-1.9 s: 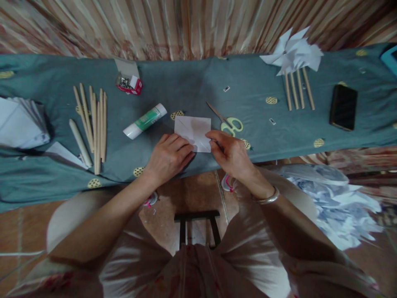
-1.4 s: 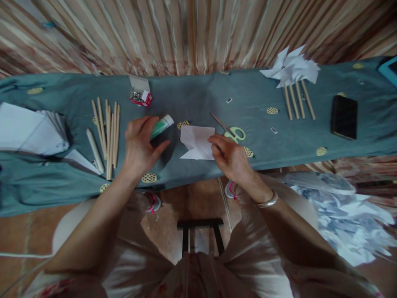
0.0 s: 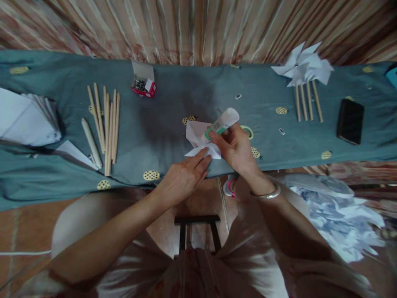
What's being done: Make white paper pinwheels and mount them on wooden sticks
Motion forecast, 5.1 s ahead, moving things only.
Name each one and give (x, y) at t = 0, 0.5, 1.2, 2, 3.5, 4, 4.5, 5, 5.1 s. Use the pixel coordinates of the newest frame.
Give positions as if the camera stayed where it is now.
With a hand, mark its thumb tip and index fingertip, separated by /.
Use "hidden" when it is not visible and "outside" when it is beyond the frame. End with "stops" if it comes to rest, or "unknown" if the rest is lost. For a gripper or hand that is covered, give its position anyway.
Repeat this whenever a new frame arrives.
green and white glue stick: (222, 124) (213, 119) (207, 121) (210, 119) (233, 117) (214, 128) (210, 130) (208, 136) (207, 133)
left hand: (205, 171)/(209, 158) (208, 166)/(212, 155) (209, 166)/(209, 158) (208, 166)/(211, 154) (193, 151)/(186, 116) (197, 150)/(185, 112) (196, 150)/(191, 115) (195, 154)/(194, 128) (193, 151)/(193, 127)
right hand: (208, 133)/(211, 126) (203, 135)/(207, 125) (199, 137)/(203, 127) (200, 134)/(204, 124) (231, 117)/(227, 118) (211, 131)/(210, 125) (203, 137)/(203, 133) (197, 143)/(198, 140) (201, 143)/(202, 135)

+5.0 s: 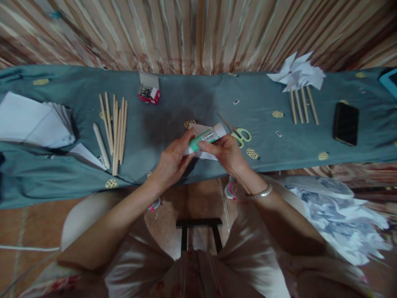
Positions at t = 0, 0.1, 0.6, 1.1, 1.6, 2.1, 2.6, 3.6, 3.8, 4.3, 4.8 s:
green and white glue stick: (208, 137) (207, 135) (176, 125) stops
white glue stick cap: (188, 149) (188, 146) (174, 140) (162, 135) stops
left hand: (197, 155)/(195, 130) (195, 152)/(194, 130) (180, 141)/(185, 126) (207, 162)/(211, 159) (207, 162)/(209, 155) (206, 160)/(206, 159) (206, 160)/(209, 161) (209, 164)/(208, 163) (208, 164)/(208, 163) (205, 163)/(208, 162) (208, 167)/(209, 160)
right hand: (198, 144)/(199, 141) (201, 143)/(202, 137) (218, 149)/(211, 149) (221, 163)/(216, 159) (213, 160)/(213, 163) (214, 160)/(214, 162) (215, 160)/(209, 159) (215, 162)/(204, 159) (215, 164)/(203, 158) (227, 152)/(218, 142) (224, 158)/(215, 151)

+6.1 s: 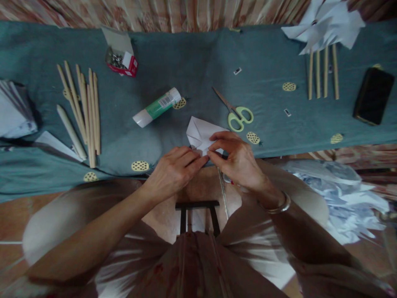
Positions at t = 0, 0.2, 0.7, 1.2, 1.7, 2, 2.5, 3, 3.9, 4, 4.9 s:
left hand: (200, 166)/(206, 159) (200, 164)/(205, 161) (201, 162)/(207, 157) (201, 161)/(208, 158) (201, 161)/(204, 159) (201, 162)/(205, 157) (190, 150)/(195, 148) (208, 162)/(208, 157) (195, 158)/(197, 156) (193, 157)/(196, 156) (199, 163)/(205, 158)
right hand: (212, 151)/(209, 154) (213, 150)/(210, 153) (214, 150)/(210, 152) (212, 151)/(201, 151) (210, 153)/(198, 150) (219, 148)/(204, 143) (223, 148)/(209, 141) (220, 151)/(208, 145) (222, 156)/(213, 152) (222, 155)/(213, 155) (211, 148)/(209, 151)

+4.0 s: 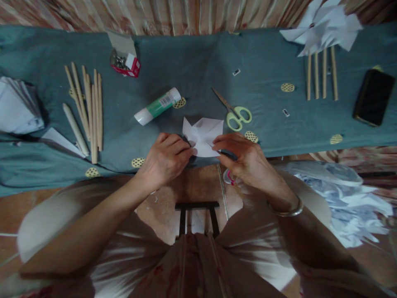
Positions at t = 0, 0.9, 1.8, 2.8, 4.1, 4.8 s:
left hand: (192, 155)/(195, 154) (197, 160)/(204, 156) (198, 159)/(203, 156) (198, 160)/(203, 155) (199, 158)/(200, 155) (190, 145)/(191, 145)
right hand: (220, 152)/(211, 153) (209, 146)/(208, 149) (208, 146)/(206, 149) (208, 154)/(203, 148) (211, 148)/(199, 147) (223, 143)/(216, 135)

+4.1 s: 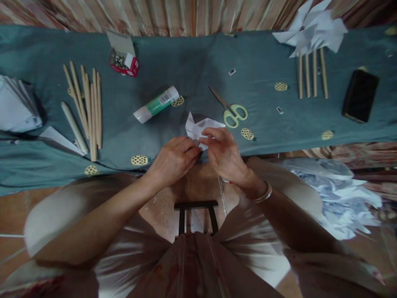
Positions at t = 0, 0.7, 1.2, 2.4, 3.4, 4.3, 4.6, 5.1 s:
left hand: (198, 154)/(199, 152) (189, 142)/(190, 142) (200, 157)/(202, 156) (195, 158)/(203, 150) (198, 158)/(204, 151) (197, 151)/(202, 149) stops
right hand: (209, 145)/(197, 144) (220, 139)/(213, 132) (224, 143)/(213, 139) (206, 146)/(202, 144) (206, 146)/(206, 147) (207, 143)/(205, 145) (209, 144)/(205, 143) (208, 146)/(198, 143)

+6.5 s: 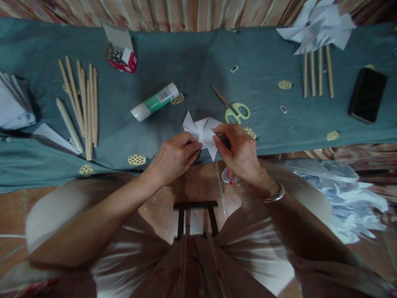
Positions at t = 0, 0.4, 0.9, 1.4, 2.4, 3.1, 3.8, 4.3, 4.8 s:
white pinwheel paper sheet: (203, 135) (202, 135) (201, 135) (201, 134) (201, 134) (200, 132) (198, 132) (199, 129) (182, 121)
left hand: (199, 151)/(202, 148) (199, 150)/(202, 147) (199, 151)/(202, 148) (199, 151)/(203, 148) (198, 151)/(202, 148) (196, 152)/(200, 148) (176, 146)/(172, 129) (190, 128)/(186, 121) (190, 124)/(185, 112)
right hand: (217, 137)/(212, 134) (212, 140)/(205, 141) (211, 141)/(203, 141) (210, 143)/(202, 142) (212, 143)/(200, 143) (205, 151)/(197, 145) (205, 143)/(197, 144) (206, 142)/(198, 141) (187, 151)/(186, 127)

